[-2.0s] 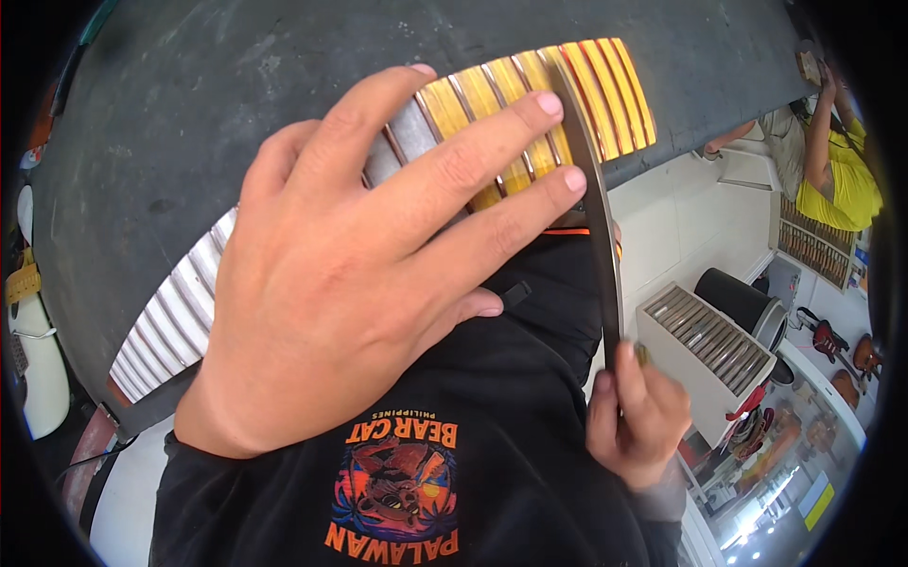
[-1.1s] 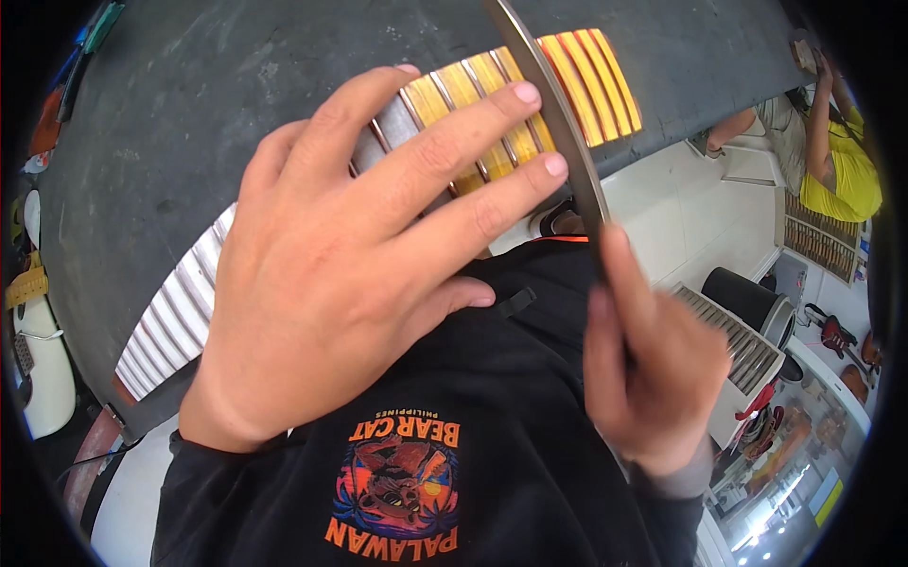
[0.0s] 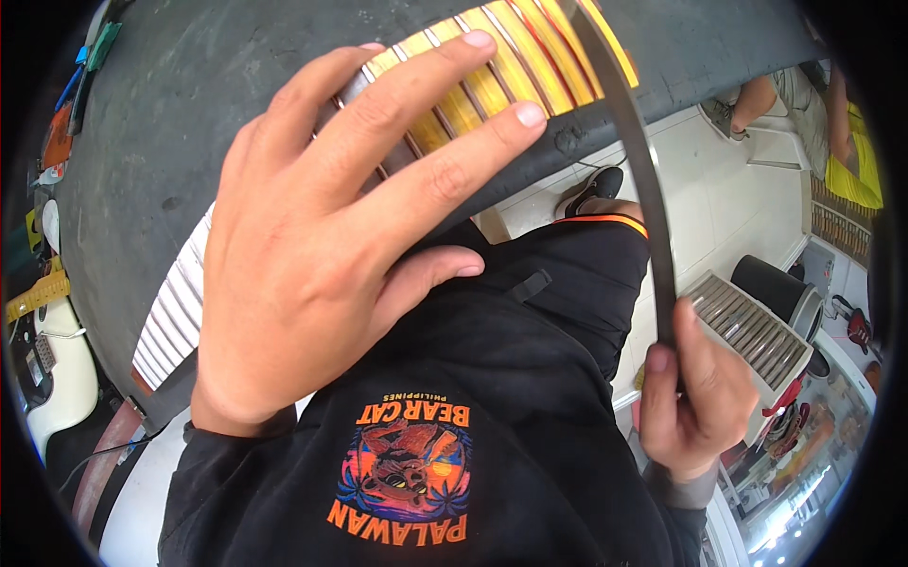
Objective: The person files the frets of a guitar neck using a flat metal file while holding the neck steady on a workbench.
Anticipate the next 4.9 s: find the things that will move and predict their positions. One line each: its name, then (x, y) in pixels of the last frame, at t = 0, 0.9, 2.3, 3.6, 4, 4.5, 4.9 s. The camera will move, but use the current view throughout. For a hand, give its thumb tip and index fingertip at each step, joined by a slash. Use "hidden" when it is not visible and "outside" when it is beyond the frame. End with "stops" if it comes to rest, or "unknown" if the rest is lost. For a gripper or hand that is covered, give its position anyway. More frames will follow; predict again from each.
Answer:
flat metal file with wooden handle: (654, 213) (587, 182) (612, 180) (596, 180) (594, 202) (615, 278) (603, 269)
guitar neck with taped fretboard: (345, 125) (344, 120) (363, 120) (358, 117) (353, 111) (306, 141) (313, 139)
left hand: (421, 215)/(495, 105) (414, 215)/(488, 110) (432, 223)/(537, 111) (464, 260)/(514, 115) (461, 257)/(515, 112) (430, 191)/(533, 92) (392, 176)/(500, 110)
right hand: (659, 347)/(678, 287) (620, 337)/(614, 266) (645, 339)/(644, 267) (632, 332)/(634, 256) (628, 348)/(629, 284) (629, 399)/(642, 368) (626, 400)/(636, 367)

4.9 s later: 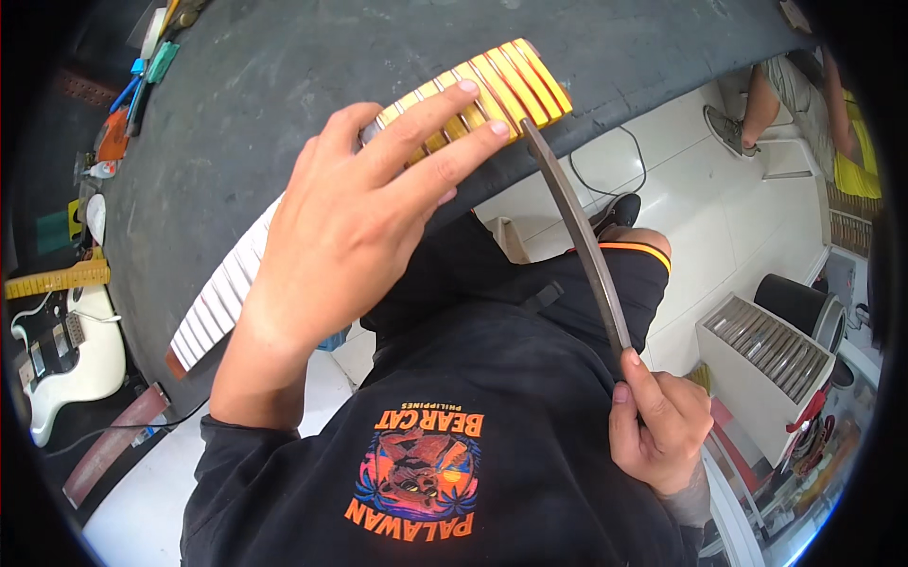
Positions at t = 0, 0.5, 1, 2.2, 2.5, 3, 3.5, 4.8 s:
flat metal file with wooden handle: (594, 265) (603, 269) (538, 127) (548, 132) (616, 164) (595, 280) (507, 122) (589, 261)
guitar neck with taped fretboard: (355, 156) (378, 161) (379, 160) (386, 154) (381, 153) (369, 150) (369, 154) (368, 163)
left hand: (414, 188)/(489, 133) (418, 200)/(490, 150) (421, 206)/(487, 147) (421, 205)/(486, 142) (415, 201)/(486, 143) (407, 200)/(488, 142) (411, 210)/(480, 147) (405, 216)/(481, 154)
right hand: (626, 391)/(626, 347) (633, 394)/(628, 342) (603, 291)/(570, 205) (605, 272)/(576, 195) (642, 301)/(633, 225) (620, 404)/(622, 352) (572, 221)/(539, 149) (613, 391)/(609, 326)

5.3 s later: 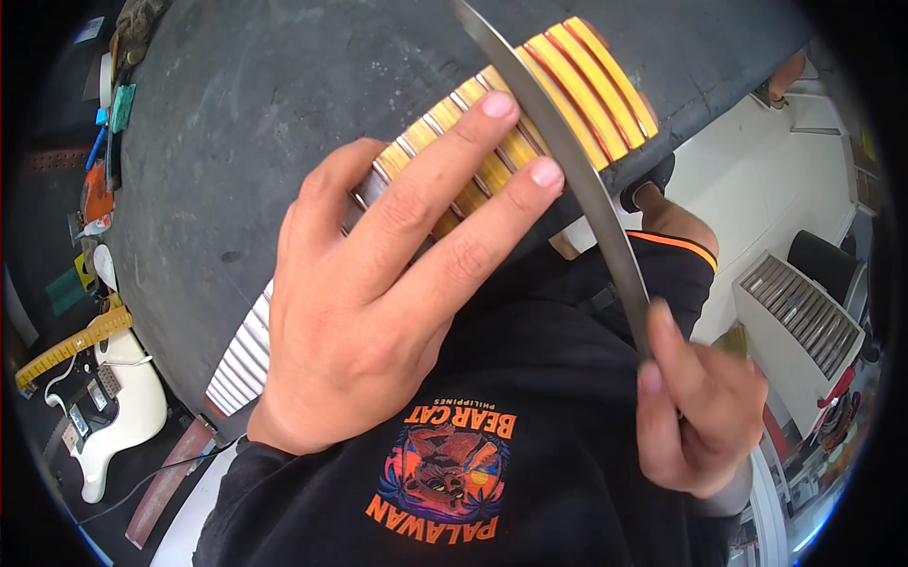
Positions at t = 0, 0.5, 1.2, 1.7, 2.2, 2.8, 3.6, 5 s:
flat metal file with wooden handle: (606, 227) (569, 165) (634, 289) (616, 235) (632, 266) (665, 287) (584, 167) (666, 100)
guitar neck with taped fretboard: (369, 198) (361, 192) (367, 195) (357, 198) (364, 194) (371, 193) (369, 212) (301, 99)
left hand: (440, 243)/(531, 173) (445, 242)/(528, 165) (447, 227)/(533, 169) (437, 232)/(530, 165) (429, 235)/(529, 172) (439, 231)/(537, 165) (445, 225)/(536, 158) (435, 46)/outside
right hand: (651, 371)/(646, 305) (655, 329)/(632, 242) (658, 421)/(669, 380) (676, 368)/(666, 310) (664, 404)/(666, 358) (680, 416)/(691, 370) (641, 279)/(615, 201) (720, 252)/(709, 154)

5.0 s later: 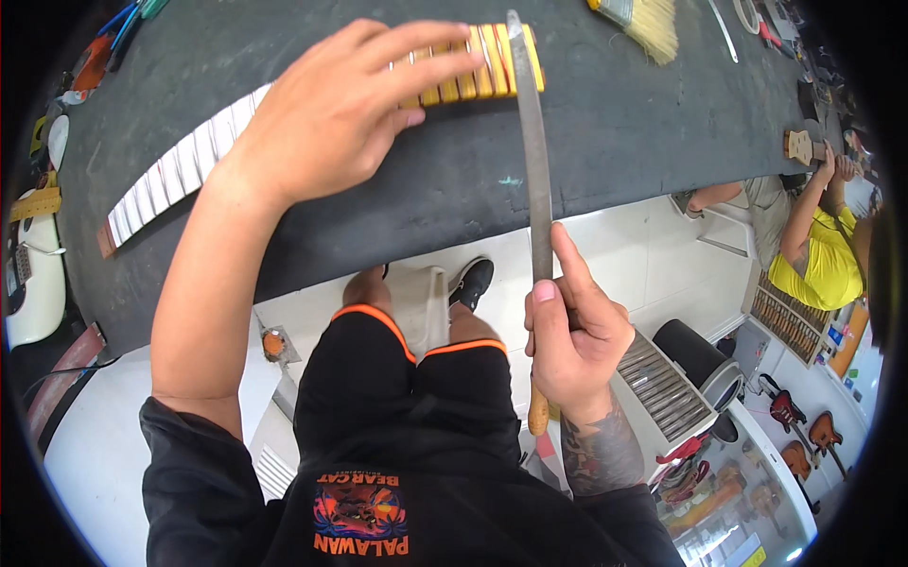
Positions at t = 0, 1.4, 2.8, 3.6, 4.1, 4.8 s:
flat metal file with wooden handle: (539, 191) (519, 77) (537, 88) (509, 63) (535, 162) (515, 117)
guitar neck with taped fretboard: (319, 102) (391, 44) (390, 49) (390, 42) stops
left hand: (414, 107)/(464, 66) (509, 84)/(462, 13) (505, 89)/(461, 17) (502, 89)/(454, 14) (482, 89)/(453, 11) (472, 93)/(447, 14)
right hand: (540, 291)/(553, 231) (548, 181)/(543, 111) (548, 184)/(546, 110) (539, 167)/(533, 97) (545, 266)/(548, 188) (538, 212)/(534, 139)

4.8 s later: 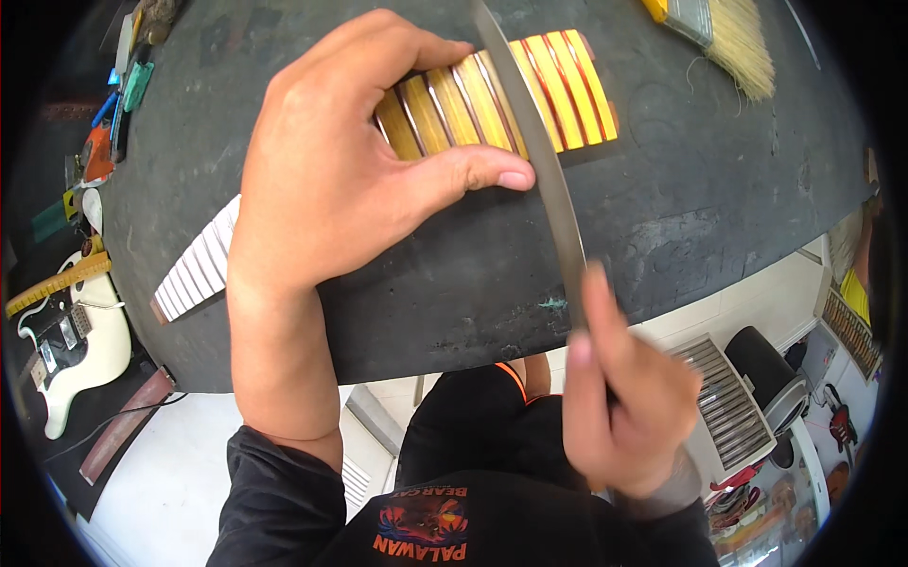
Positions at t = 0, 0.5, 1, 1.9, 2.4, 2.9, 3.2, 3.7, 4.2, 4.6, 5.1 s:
flat metal file with wooden handle: (559, 213) (566, 278) (582, 169) (559, 294) (560, 236) (562, 245) (552, 216) (608, 300) (611, 291) (593, 285) (582, 268)
left hand: (498, 184)/(445, 66) (500, 191)/(448, 65) (503, 196)/(443, 64) (488, 172)/(437, 55) (499, 193)/(451, 63) (500, 203)/(455, 67) (499, 205)/(449, 67) (495, 209)/(450, 68) (536, 188)/(461, 71) (524, 184)/(442, 80) (533, 190)/(453, 64)
right hand: (583, 336)/(580, 261) (584, 400)/(585, 348) (596, 302)/(602, 211) (573, 417)/(581, 373) (582, 362)/(583, 290) (577, 366)/(580, 304) (580, 345)/(581, 271) (594, 419)/(608, 377) (595, 413)/(605, 372) (586, 408)/(594, 365) (576, 390)/(580, 342)

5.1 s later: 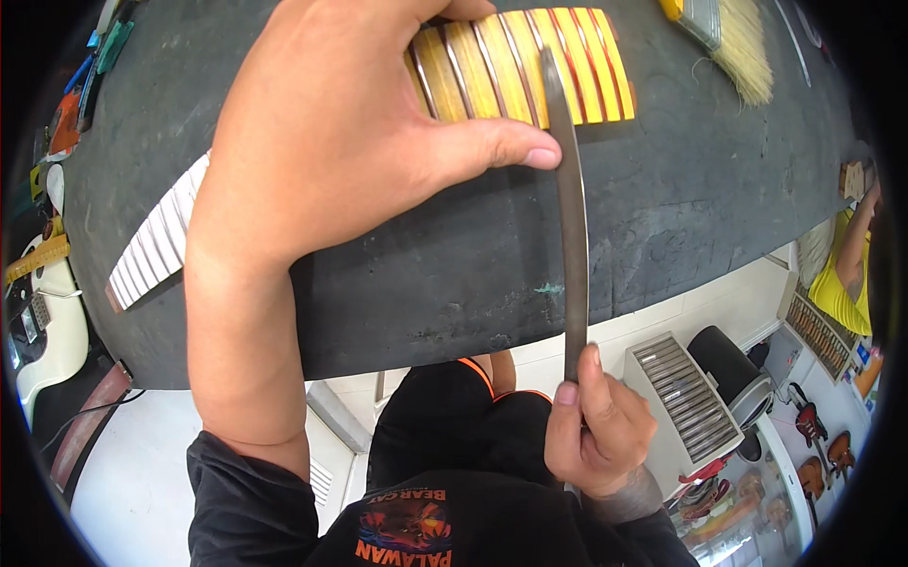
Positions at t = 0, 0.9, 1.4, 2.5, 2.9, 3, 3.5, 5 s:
flat metal file with wooden handle: (576, 255) (610, 276) (597, 251) (572, 69) (656, 243) (637, 266) (611, 263) (618, 257)
left hand: (545, 164)/(476, 23) (562, 178)/(481, 36) unknown
right hand: (566, 383)/(579, 331) (573, 398)/(591, 354) (571, 384)/(587, 332) (597, 196)/(602, 104) (619, 383)/(637, 330) (611, 400)/(624, 357) (596, 386)/(604, 339) (602, 372)/(614, 316)

